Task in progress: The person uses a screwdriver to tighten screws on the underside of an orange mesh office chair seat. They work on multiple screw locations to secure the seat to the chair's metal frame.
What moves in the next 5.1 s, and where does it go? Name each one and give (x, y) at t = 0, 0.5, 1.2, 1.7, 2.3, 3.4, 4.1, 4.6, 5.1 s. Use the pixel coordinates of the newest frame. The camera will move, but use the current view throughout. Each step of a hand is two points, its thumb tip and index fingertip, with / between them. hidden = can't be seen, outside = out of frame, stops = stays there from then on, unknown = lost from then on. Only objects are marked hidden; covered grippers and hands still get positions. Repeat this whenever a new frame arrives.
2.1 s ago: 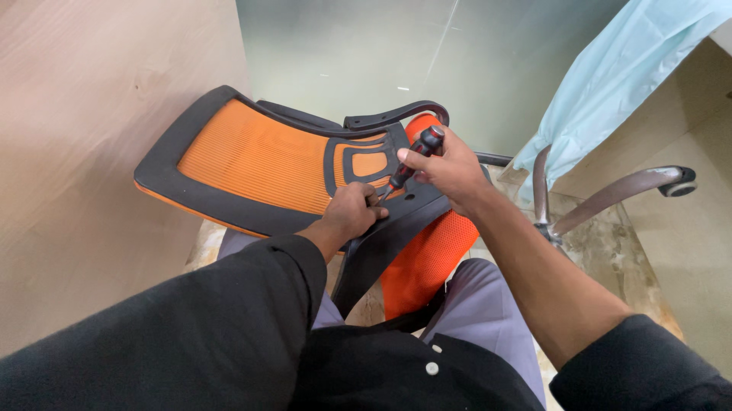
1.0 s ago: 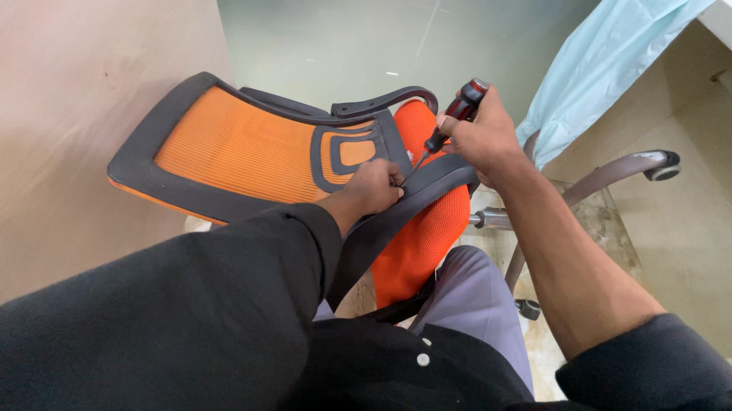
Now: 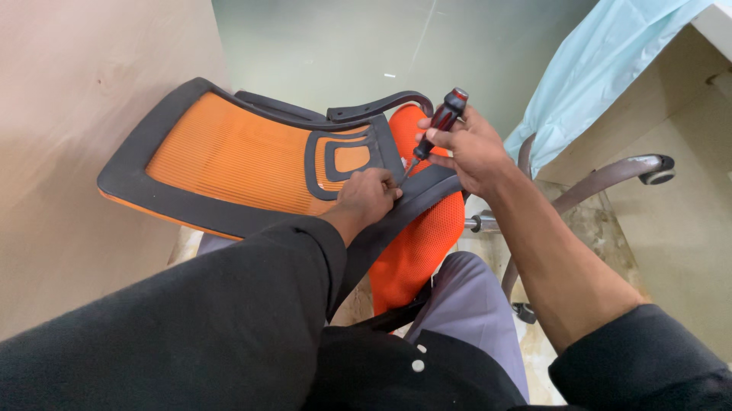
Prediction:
red and black screwdriver: (433, 134) (433, 134) (412, 128) (448, 147) (437, 141) (436, 141) (442, 156) (445, 166) (444, 163)
left hand: (399, 194)/(393, 193) (398, 195)/(392, 194) (398, 196)/(389, 196) (395, 196)/(389, 196) (394, 197)/(391, 194) (395, 196)/(392, 192) (399, 205)/(389, 193) (401, 221)/(388, 193) (401, 220)/(388, 191)
right hand: (431, 133)/(437, 109) (426, 131)/(438, 117) (404, 133)/(409, 116) (435, 140)/(452, 139) (419, 137)/(449, 119) (431, 129)/(444, 99) (439, 140)/(453, 129) (451, 150)/(459, 150) (452, 145)/(465, 143)

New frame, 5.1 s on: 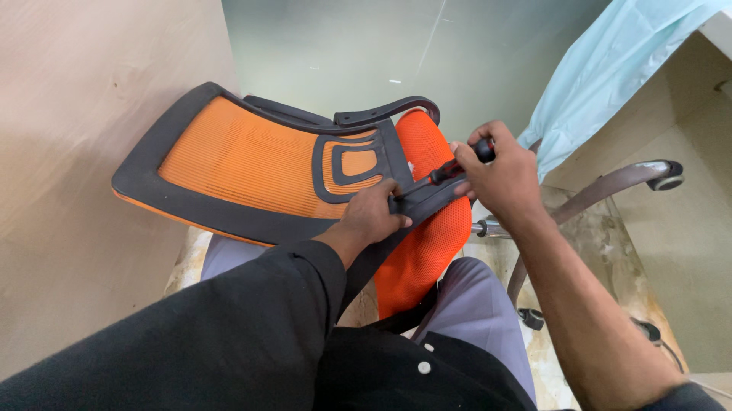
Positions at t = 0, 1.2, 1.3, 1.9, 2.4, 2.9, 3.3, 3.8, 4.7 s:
left hand: (408, 225)/(395, 195) (409, 221)/(397, 195) (409, 221)/(397, 195) (409, 222)/(398, 194) (410, 222)/(397, 193) (408, 222)/(398, 195) (408, 223)/(394, 196) (408, 223)/(397, 194) (411, 186)/(412, 187)
right hand: (459, 151)/(473, 149) (460, 155)/(470, 120) (465, 157)/(467, 126) (464, 150)/(472, 139) (458, 155)/(473, 122) (457, 160)/(468, 144) (463, 163)/(465, 128) (469, 150)/(473, 132) (464, 146)/(468, 121)

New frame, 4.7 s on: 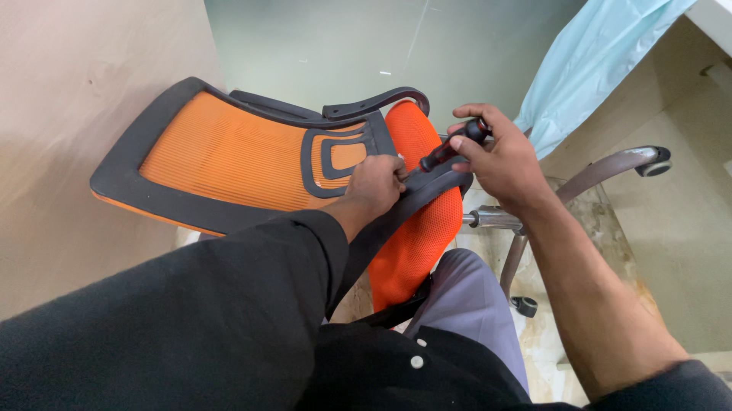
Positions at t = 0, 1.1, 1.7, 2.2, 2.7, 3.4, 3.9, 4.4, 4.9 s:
left hand: (399, 180)/(401, 180) (409, 186)/(408, 181) (411, 185)/(404, 185) (413, 187)/(406, 182) (409, 187)/(403, 180) (408, 188)/(403, 184) stops
right hand: (451, 138)/(455, 113) (452, 142)/(463, 138) (457, 143)/(474, 152) (456, 154)/(473, 156) (447, 144)/(470, 156) (458, 146)/(453, 131) (460, 142)/(456, 129) (463, 146)/(462, 131) (464, 139)/(466, 126)

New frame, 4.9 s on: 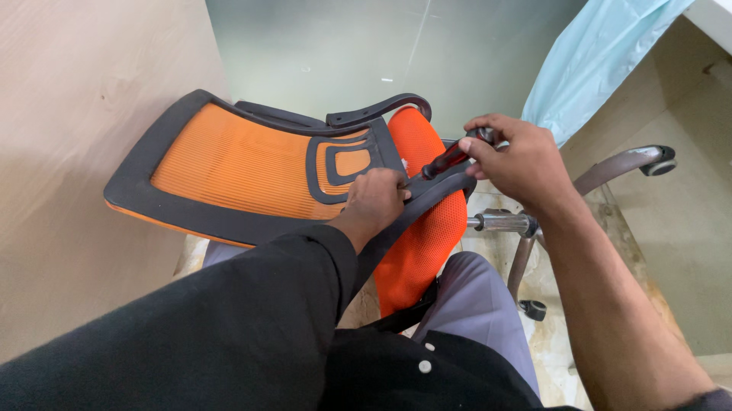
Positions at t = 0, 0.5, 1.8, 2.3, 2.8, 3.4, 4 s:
right hand: (465, 144)/(467, 132) (467, 146)/(474, 140) (471, 159)/(464, 143) (464, 154)/(459, 139) (456, 156)/(451, 143) (453, 151)/(470, 147) (437, 140)/(457, 141)

